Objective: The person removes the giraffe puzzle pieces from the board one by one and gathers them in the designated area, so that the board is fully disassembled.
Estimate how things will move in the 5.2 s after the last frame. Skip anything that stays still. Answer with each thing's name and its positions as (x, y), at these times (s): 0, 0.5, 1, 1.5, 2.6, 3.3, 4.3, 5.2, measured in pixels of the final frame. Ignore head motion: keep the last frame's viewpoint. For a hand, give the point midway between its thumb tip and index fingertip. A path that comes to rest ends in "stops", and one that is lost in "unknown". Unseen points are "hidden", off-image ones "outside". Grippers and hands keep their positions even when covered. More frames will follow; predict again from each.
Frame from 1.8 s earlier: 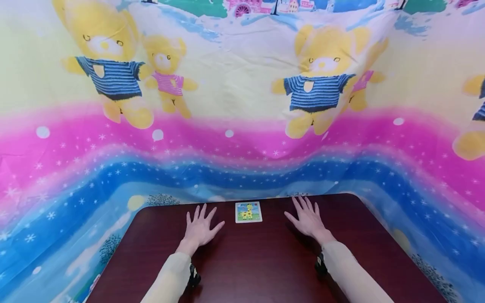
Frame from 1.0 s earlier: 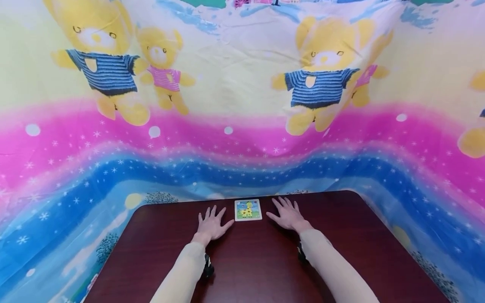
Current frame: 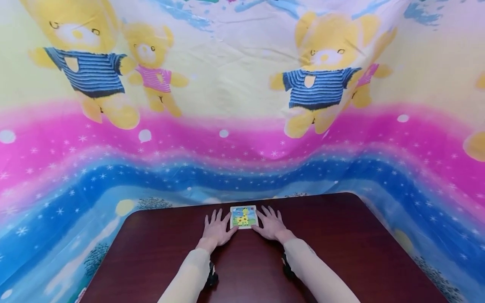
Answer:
giraffe puzzle board: (244, 217) (235, 230) (224, 242) (221, 247) (221, 248) hidden (220, 248) (220, 249)
light blue puzzle piece: (237, 212) (227, 224) (217, 235) (213, 240) stops
yellow and blue puzzle piece: (244, 211) (235, 223) (224, 234) (222, 239) hidden hidden hidden hidden
blue puzzle piece with red mark: (251, 211) (243, 223) (232, 234) (230, 238) hidden hidden hidden hidden
left hand: (236, 221) (227, 234) (216, 248) (211, 254) (211, 253) unknown
right hand: (257, 219) (248, 232) (238, 244) (236, 251) (216, 241) (217, 241) (215, 244) (213, 245)

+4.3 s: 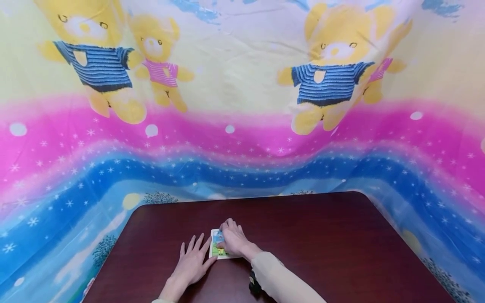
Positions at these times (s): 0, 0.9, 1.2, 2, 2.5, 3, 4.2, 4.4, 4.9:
right hand: (220, 239) (218, 241) (220, 239) (222, 239) (221, 238) (222, 239) (229, 243) (229, 243) (221, 241)

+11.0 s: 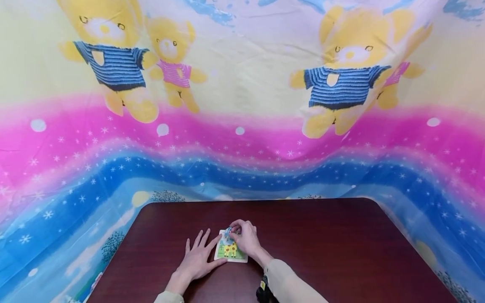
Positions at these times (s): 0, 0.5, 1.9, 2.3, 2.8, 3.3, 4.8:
light blue puzzle piece: (229, 233) (259, 220) (271, 219) stops
right hand: (232, 232) (264, 219) (266, 220) (244, 234) (234, 241) stops

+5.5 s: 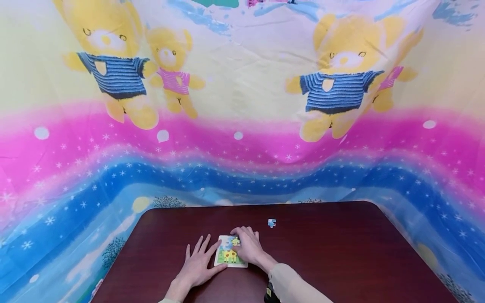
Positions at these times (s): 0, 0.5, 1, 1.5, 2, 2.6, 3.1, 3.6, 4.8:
yellow and blue puzzle piece: (235, 242) (235, 241) (235, 241) (245, 234) (271, 229) (291, 223) (295, 222) stops
right hand: (233, 243) (233, 244) (234, 241) (246, 236) (275, 231) (294, 224) (299, 223) (297, 220) (240, 247)

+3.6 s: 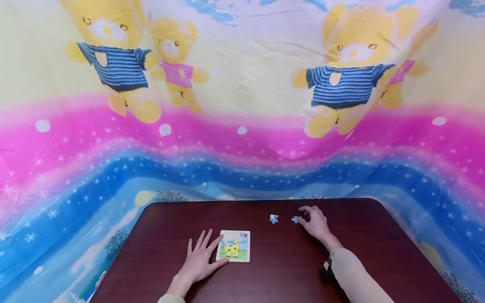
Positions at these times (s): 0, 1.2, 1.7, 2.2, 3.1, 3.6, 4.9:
right hand: (299, 216) (242, 242) (241, 243) (242, 241) (243, 240) (247, 240) (246, 246)

